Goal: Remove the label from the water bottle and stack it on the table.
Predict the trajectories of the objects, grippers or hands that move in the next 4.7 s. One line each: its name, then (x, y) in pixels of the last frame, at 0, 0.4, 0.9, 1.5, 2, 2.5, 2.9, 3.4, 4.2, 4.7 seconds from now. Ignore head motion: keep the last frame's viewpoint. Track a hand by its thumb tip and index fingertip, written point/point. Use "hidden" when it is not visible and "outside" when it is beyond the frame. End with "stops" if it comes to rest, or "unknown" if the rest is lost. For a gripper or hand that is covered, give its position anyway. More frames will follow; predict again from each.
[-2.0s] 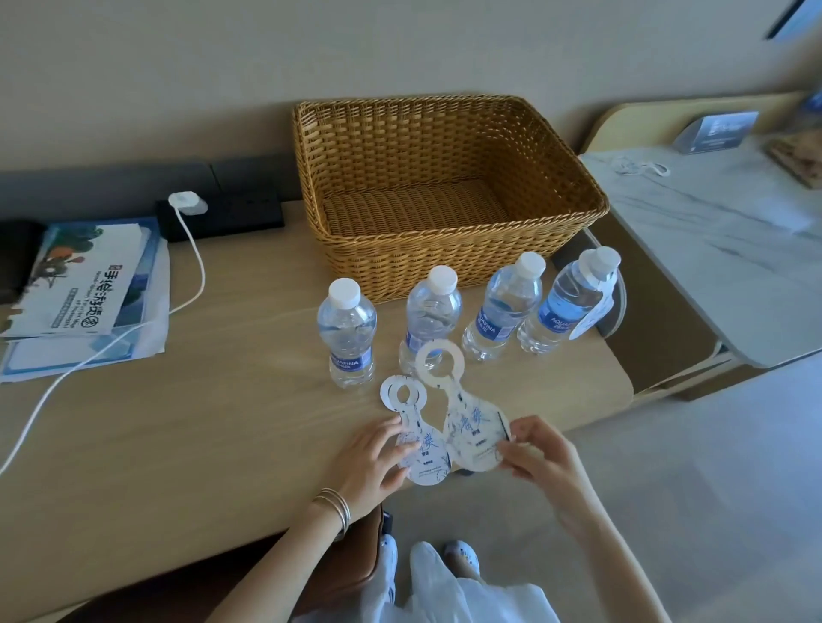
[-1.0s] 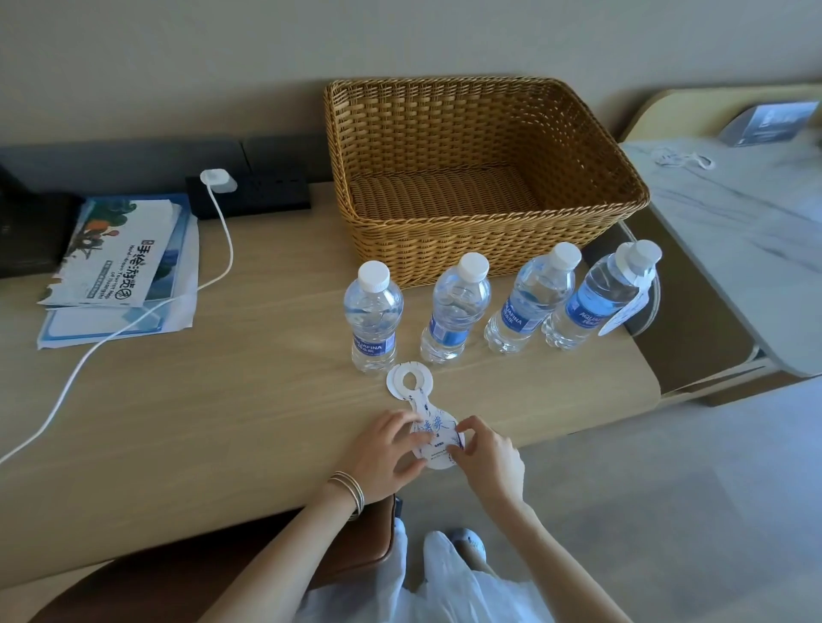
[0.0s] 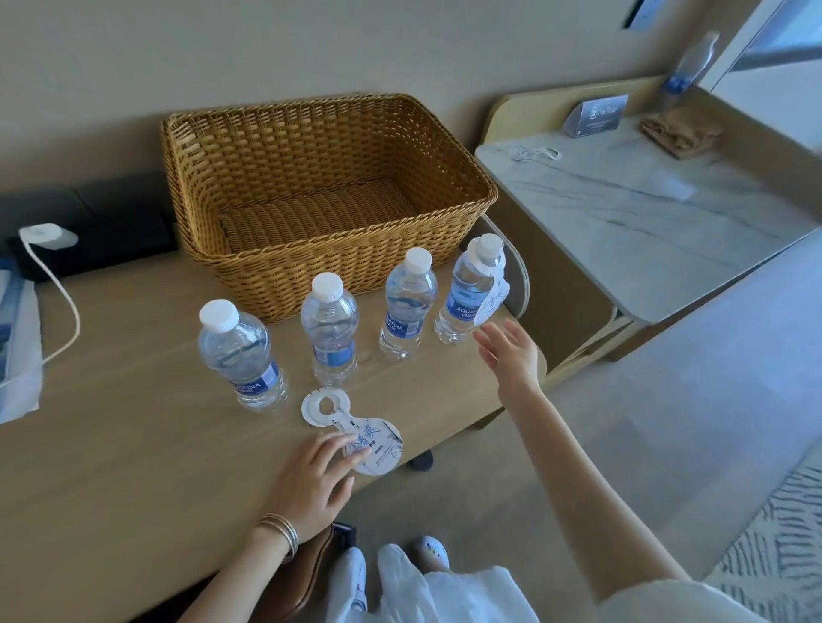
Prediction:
white paper bottle tag: (493, 289) (493, 289) (497, 294) (505, 276) (503, 282) (501, 274) (507, 233) (404, 439) (351, 438) (354, 440)
left hand: (348, 477)/(367, 450) (348, 478)/(369, 449) (347, 476)/(368, 449) (347, 474)/(369, 451) (348, 475)/(368, 451) (348, 474)/(368, 450) (347, 475)/(370, 450) (345, 474)/(368, 450) (321, 487)/(335, 454) (348, 492)/(349, 468)
right hand: (487, 324)/(503, 322) (480, 310)/(506, 304) (498, 319)/(514, 314) (524, 295)/(534, 294) (522, 306)/(532, 306) (519, 297)/(526, 293) (533, 260)/(541, 251) (433, 448)/(434, 443) (376, 447)/(383, 429) (381, 449)/(382, 422)

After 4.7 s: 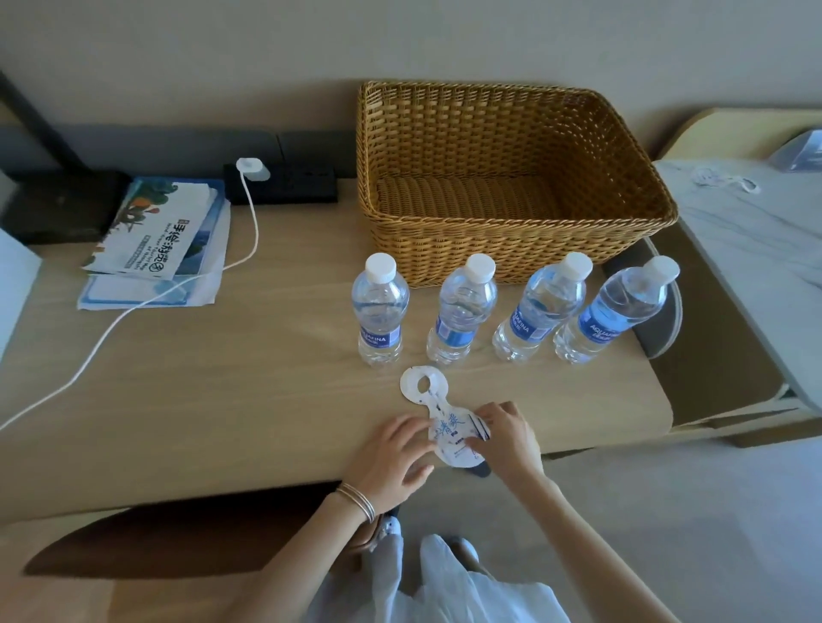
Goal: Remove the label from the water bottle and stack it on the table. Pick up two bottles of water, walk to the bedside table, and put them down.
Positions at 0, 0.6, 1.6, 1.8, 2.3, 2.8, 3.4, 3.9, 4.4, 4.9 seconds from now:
stack of white paper bottle tags: (446, 421) (434, 432) (279, 383) (263, 366) stops
white paper bottle tag: (447, 421) (437, 434) (276, 383) (261, 366) stops
clear water bottle with blue label: (380, 312) (380, 312) (380, 312) (380, 312) (380, 312) (380, 312) (381, 312) (396, 367) (401, 372) (390, 379)
left hand: (429, 466)/(435, 445) (439, 492)/(430, 470) (285, 432)/(287, 406) (264, 409)/(266, 389) (257, 406)/(264, 391) (355, 415)/(350, 383) (351, 418)/(351, 389) (376, 434)/(364, 377) (395, 409)/(391, 366) (405, 389)/(393, 355)
right hand: (469, 439)/(476, 414) (468, 454)/(459, 436) (410, 435)/(396, 406) (405, 454)/(396, 414) (407, 445)/(398, 408) (406, 339)/(408, 298) (364, 322)/(393, 277) (380, 366)/(407, 320) (401, 346)/(423, 306) (391, 369)/(410, 319)

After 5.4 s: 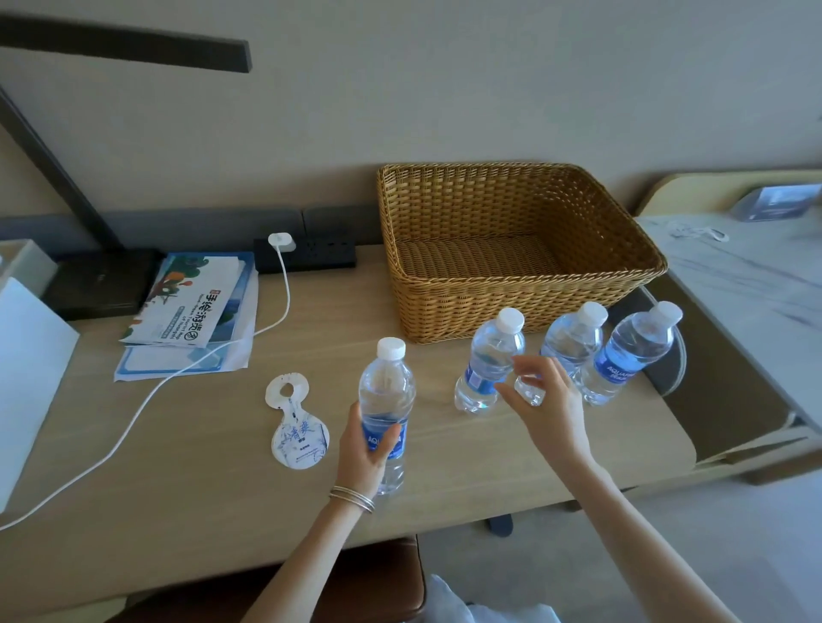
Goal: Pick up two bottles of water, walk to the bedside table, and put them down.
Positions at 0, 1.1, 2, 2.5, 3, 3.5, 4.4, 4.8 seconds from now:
clear water bottle with blue label: (385, 416) (422, 424) outside outside outside outside outside outside
clear water bottle with blue label: (491, 360) (544, 402) outside outside outside outside hidden outside
left hand: (402, 421)/(382, 398) (439, 409)/(434, 391) outside outside outside outside outside outside
right hand: (496, 388)/(513, 360) (528, 426)/(555, 385) outside outside outside outside outside outside

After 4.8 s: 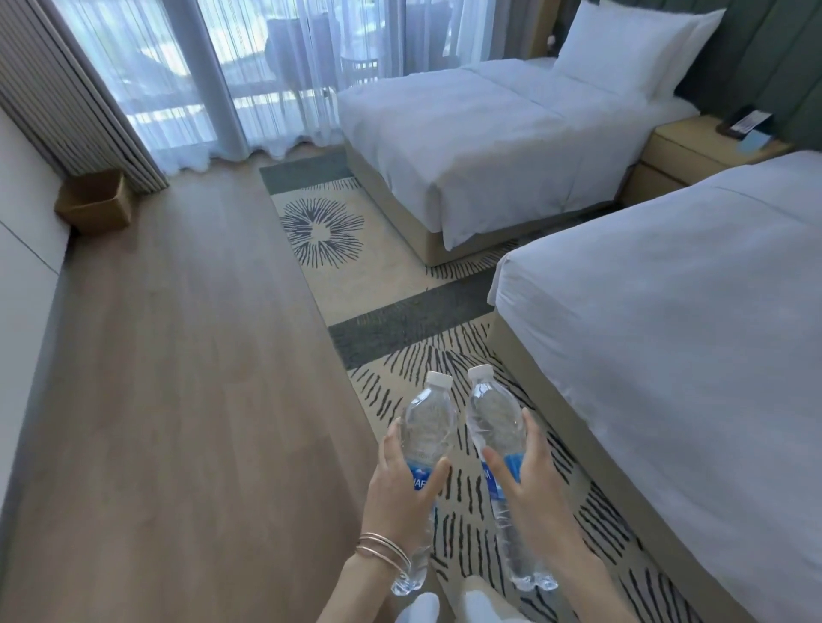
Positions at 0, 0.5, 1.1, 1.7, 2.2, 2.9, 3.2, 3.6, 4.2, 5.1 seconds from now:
clear water bottle with blue label: (423, 477) (423, 301) (437, 211) (441, 148) (491, 111) (544, 95) (568, 73) (587, 76) (641, 62) (710, 61)
clear water bottle with blue label: (506, 473) (486, 294) (485, 195) (481, 144) (525, 115) (572, 99) (592, 76) (607, 82) (664, 64) (730, 55)
left hand: (447, 454)/(397, 410) (439, 287)/(408, 267) (451, 201)/(431, 191) (452, 142)/(443, 134) (501, 110)/(495, 100) (556, 92)/(552, 89) (579, 70)/(577, 67) (597, 74)/(594, 72) (650, 60)/(646, 58) (717, 63)/(716, 57)
right hand: (482, 447)/(524, 402) (472, 277)/(502, 259) (475, 184)/(493, 178) (475, 137)/(496, 135) (522, 110)/(540, 108) (572, 92)/(590, 99) (593, 69)/(612, 76) (608, 78)/(624, 82) (663, 62)/(678, 63) (726, 57)/(743, 53)

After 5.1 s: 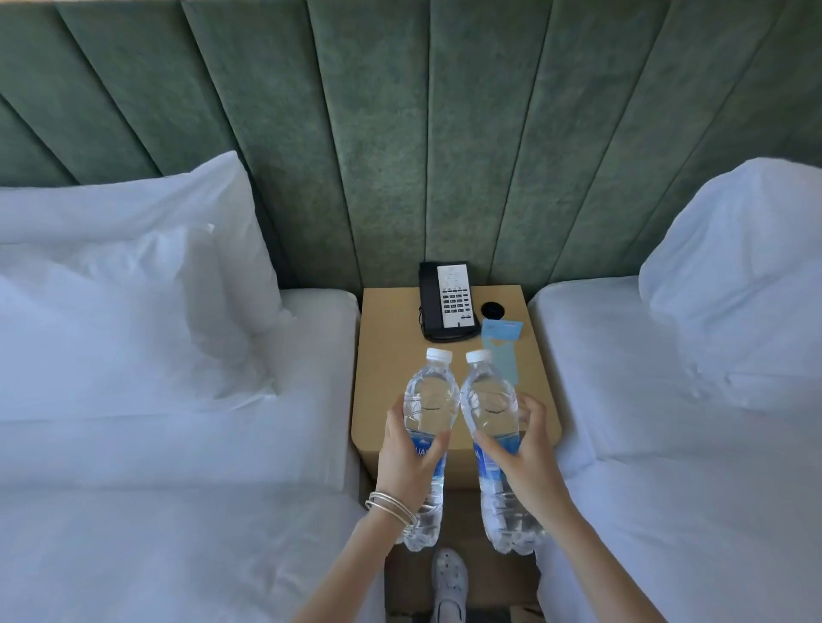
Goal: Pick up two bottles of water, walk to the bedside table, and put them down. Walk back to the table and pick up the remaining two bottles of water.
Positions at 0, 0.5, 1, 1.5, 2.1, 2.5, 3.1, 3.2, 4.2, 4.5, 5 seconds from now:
clear water bottle with blue label: (429, 446) (434, 362) (432, 367) (432, 388) (431, 373) stops
clear water bottle with blue label: (498, 447) (481, 364) (466, 369) (464, 387) (465, 380) (465, 375) stops
left hand: (445, 430)/(414, 396) (450, 353)/(426, 333) (442, 361)/(427, 340) (441, 392)/(425, 363) (441, 370)/(424, 354) (441, 378)/(425, 358) (435, 404)/(417, 382) (435, 403)/(418, 381) (469, 471)/(462, 454) (550, 505)/(559, 474) outside
right hand: (474, 433)/(507, 394) (463, 349)/(483, 328) (455, 364)/(472, 338) (454, 392)/(471, 364) (456, 379)/(468, 365) (453, 386)/(479, 357) (479, 412)/(493, 386) (482, 411)/(494, 388) (513, 484)/(521, 473) (600, 512)/(612, 502) outside

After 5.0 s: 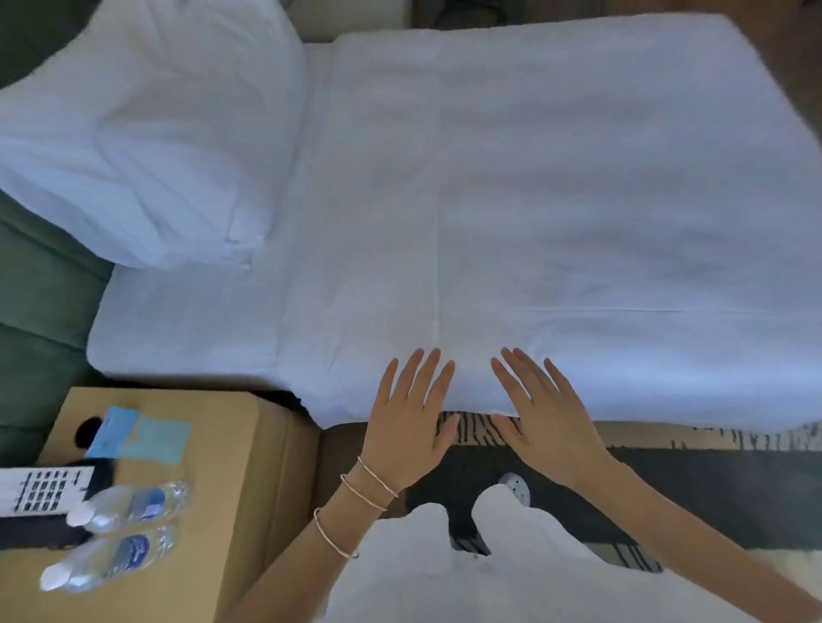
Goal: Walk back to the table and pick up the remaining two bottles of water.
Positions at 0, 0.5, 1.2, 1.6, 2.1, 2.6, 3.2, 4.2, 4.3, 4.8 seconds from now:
left hand: (457, 408)/(448, 366) (811, 384)/(794, 344) outside outside outside outside outside outside outside outside
right hand: (493, 399)/(498, 362) outside outside outside outside outside outside outside outside outside

